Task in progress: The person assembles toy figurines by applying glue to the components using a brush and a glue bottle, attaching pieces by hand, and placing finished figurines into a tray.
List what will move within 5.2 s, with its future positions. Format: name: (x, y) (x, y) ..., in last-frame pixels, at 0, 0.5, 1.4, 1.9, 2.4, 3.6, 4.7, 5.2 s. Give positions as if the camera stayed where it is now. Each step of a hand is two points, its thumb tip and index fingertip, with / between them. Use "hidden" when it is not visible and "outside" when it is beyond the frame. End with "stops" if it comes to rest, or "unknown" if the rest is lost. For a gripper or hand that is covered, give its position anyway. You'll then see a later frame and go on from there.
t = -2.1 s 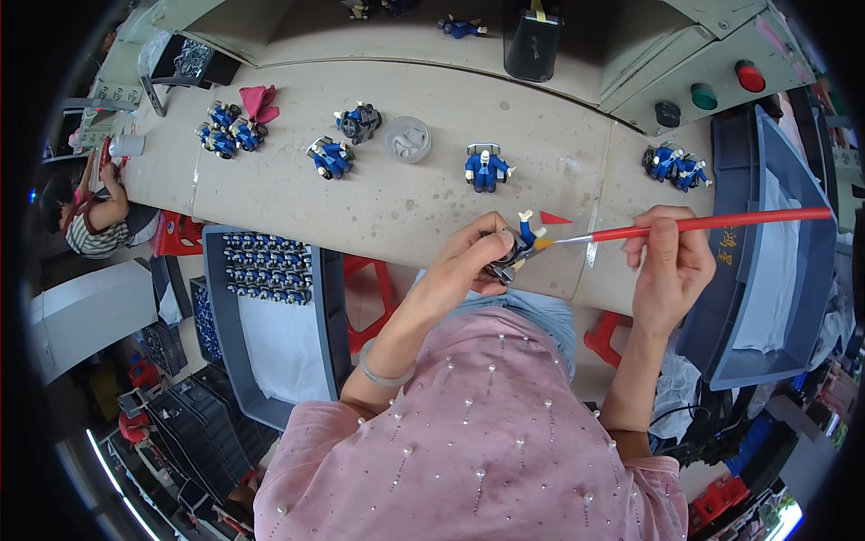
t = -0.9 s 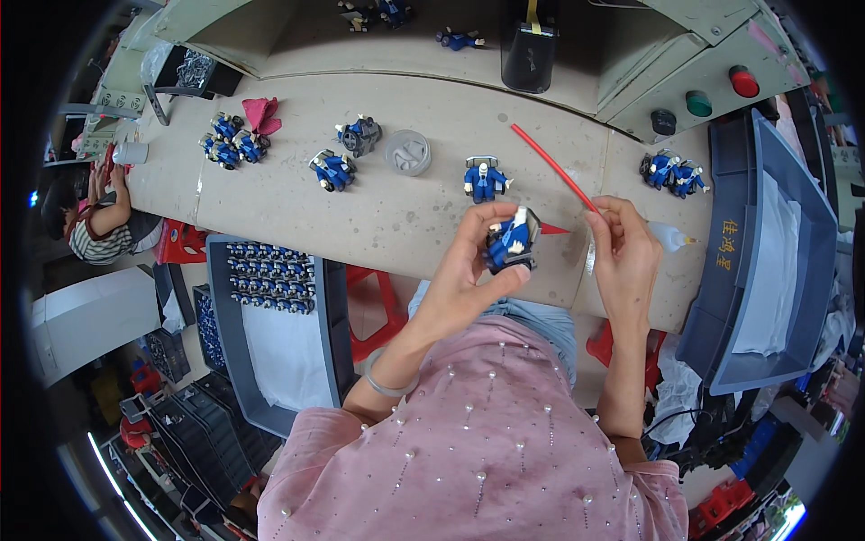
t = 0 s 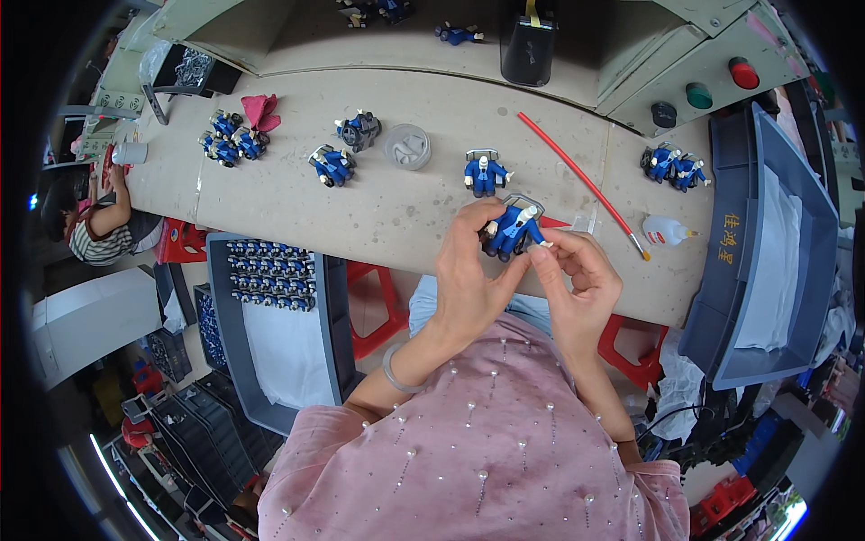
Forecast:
blue-suited wheelchair figurine: (514, 229) (520, 238) (528, 225) (531, 235) (534, 233) (532, 243) (527, 248) (521, 239)
right hand: (534, 253)/(545, 231) (541, 254)/(552, 235) (560, 237)/(565, 227) (567, 201)/(560, 198) (560, 204)/(556, 201) (556, 211)/(557, 212) (551, 219)/(549, 222) (558, 224)/(559, 215)

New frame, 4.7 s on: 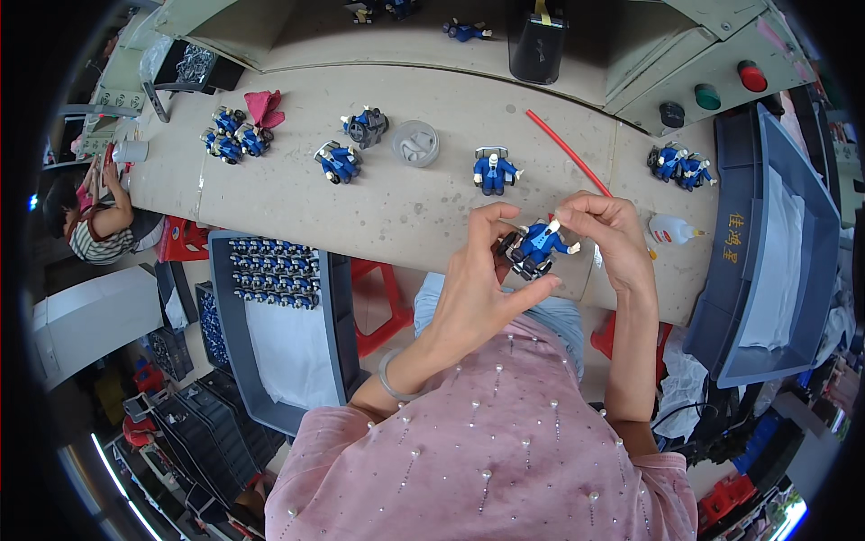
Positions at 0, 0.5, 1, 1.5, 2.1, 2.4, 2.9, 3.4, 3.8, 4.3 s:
blue-suited wheelchair figurine: (537, 246) (531, 237) (549, 234) (546, 233) (545, 235) (540, 246) (538, 254) (478, 227) (480, 225) (485, 236)
small red and grey sandpaper piece: hidden hidden hidden hidden hidden hidden hidden (562, 219) (561, 213) (523, 237)
left hand: (554, 279)/(511, 211) (546, 270)/(512, 204) (532, 261)/(511, 202) (527, 253)/(513, 202) (535, 271)/(514, 199) (538, 286)/(531, 215) (534, 291)/(544, 239) (504, 265)/(487, 202) (496, 259)/(488, 210) (501, 269)/(496, 212)
right hand: (561, 217)/(558, 220) (568, 222)/(570, 214) (580, 215)/(583, 207) (581, 220)/(584, 210) (582, 223)/(584, 208) (569, 221)/(568, 206) (554, 217)/(552, 206) (561, 226)/(568, 212) (557, 224)/(558, 210) (530, 242)/(528, 229)

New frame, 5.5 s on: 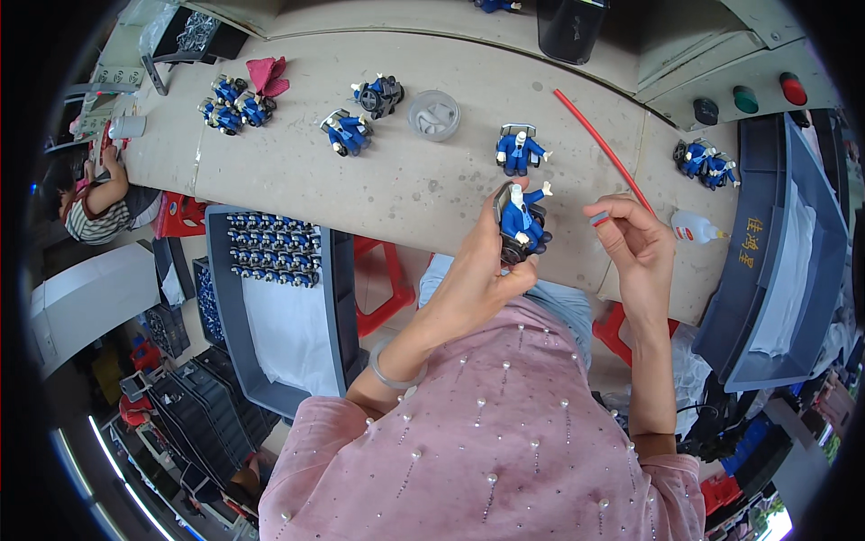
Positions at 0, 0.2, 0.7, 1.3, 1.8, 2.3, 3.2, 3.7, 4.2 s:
blue-suited wheelchair figurine: (522, 220) (526, 221) (541, 226) (544, 234) (546, 241) (539, 235) (532, 227) (528, 220) (537, 227)
small red and grey sandpaper piece: (599, 218) (571, 226) (573, 230) (577, 243) (592, 225) (571, 241) (573, 228) (562, 227) (565, 230)
left hand: (521, 265)/(523, 184) (526, 262)/(521, 181) (537, 265)/(531, 178) (537, 273)/(536, 188) (543, 272)/(540, 190) (539, 272)/(536, 188) (538, 268)/(529, 186) (529, 252)/(526, 177) (529, 258)/(533, 180)
right hand: (593, 221)/(587, 207) (577, 226)/(570, 212) (573, 236)/(579, 217) (577, 247)/(580, 229) (574, 237)/(592, 213) (567, 247)/(579, 208) (567, 237)/(580, 201) (559, 232)/(570, 195) (562, 238)/(567, 200)

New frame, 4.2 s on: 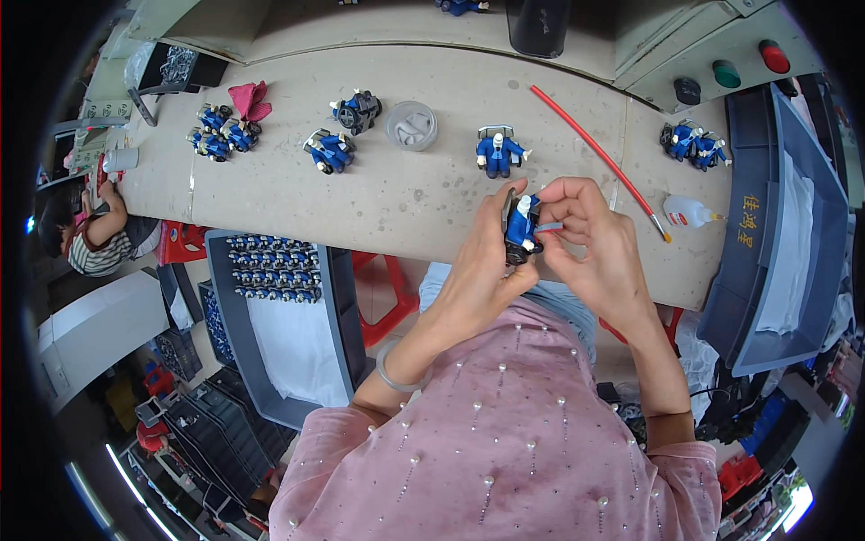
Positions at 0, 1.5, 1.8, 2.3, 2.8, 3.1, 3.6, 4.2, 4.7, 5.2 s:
blue-suited wheelchair figurine: (522, 226) (511, 206) (531, 218) (533, 205) (499, 193) (484, 192) (490, 198) stops
small red and grey sandpaper piece: (549, 227) (552, 211) (561, 230) (563, 210) (579, 185) (598, 211) (570, 217) (563, 214) stops
left hand: (517, 258)/(512, 179) (522, 249)/(498, 172) (535, 248)/(513, 177) (541, 242)/(516, 165) (517, 237)/(484, 159) (507, 235)/(472, 160) (506, 234)/(476, 160) stops
right hand: (546, 235)/(548, 197) (549, 221)/(568, 169) (548, 231)/(565, 192) (553, 223)/(576, 163) (585, 196)/(596, 169) (591, 210)/(596, 190) (574, 215)/(560, 203) (565, 218)/(561, 203) stops

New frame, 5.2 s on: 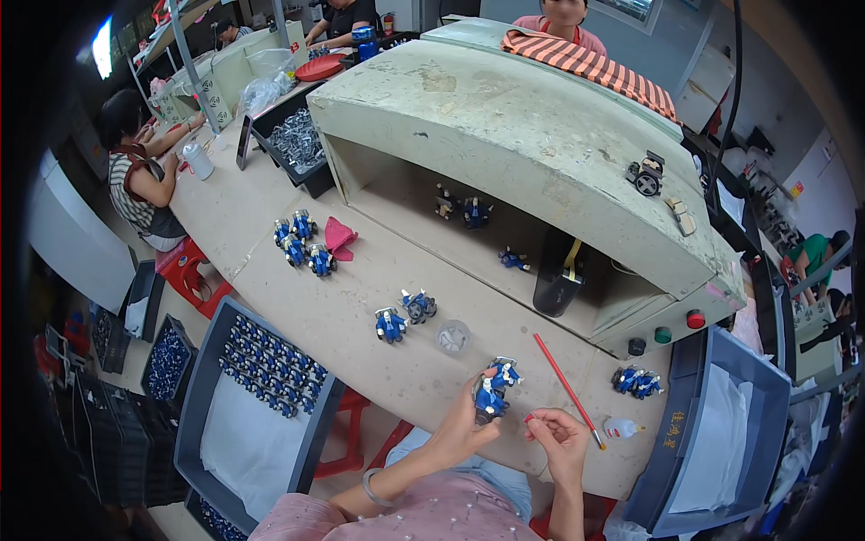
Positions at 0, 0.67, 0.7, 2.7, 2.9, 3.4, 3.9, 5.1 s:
blue-suited wheelchair figurine: (489, 399) (469, 388) (469, 388) (463, 394) (475, 407) (476, 412) (476, 405) (487, 405)
small red and grey sandpaper piece: (530, 419) hidden hidden (502, 428) (557, 441) (534, 435) (530, 431) hidden
left hand: (493, 423)/(489, 373) (477, 411)/(474, 365) (477, 410)/(475, 363) (469, 420)/(468, 377) (479, 433)/(477, 384) (485, 438)/(478, 388) (484, 431)/(481, 375) (493, 431)/(493, 377)
right hand: (532, 422)/(533, 413) (338, 522)/(323, 523) outside (501, 433)/(496, 421) (554, 446)/(551, 441) (537, 437)/(534, 433) (533, 430)/(531, 428) unknown

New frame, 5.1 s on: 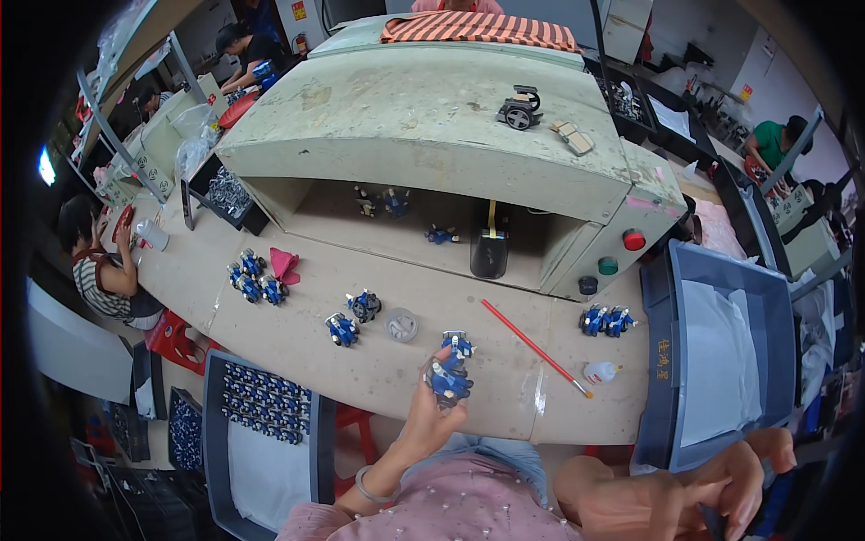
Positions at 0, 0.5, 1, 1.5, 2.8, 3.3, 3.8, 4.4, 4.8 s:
blue-suited wheelchair figurine: (449, 381) (460, 386) (482, 376) (485, 382) (493, 393) (495, 395) (483, 387) (481, 386) (493, 394)
left hand: (464, 405)/(447, 352) (474, 410)/(457, 360) (490, 401)/(473, 347) (489, 404)/(479, 351) (497, 418)/(490, 362) (502, 419)/(491, 363) (483, 413)/(486, 363) (490, 409)/(487, 362) (490, 415)/(490, 362)
right hand: outside/(739, 536) (730, 532)/(731, 532) (514, 386)/(513, 378) (507, 391)/(505, 380) (513, 400)/(513, 392) (513, 403)/(515, 394) (519, 391)/(515, 382) (518, 391)/(514, 382) (509, 402)/(508, 391)

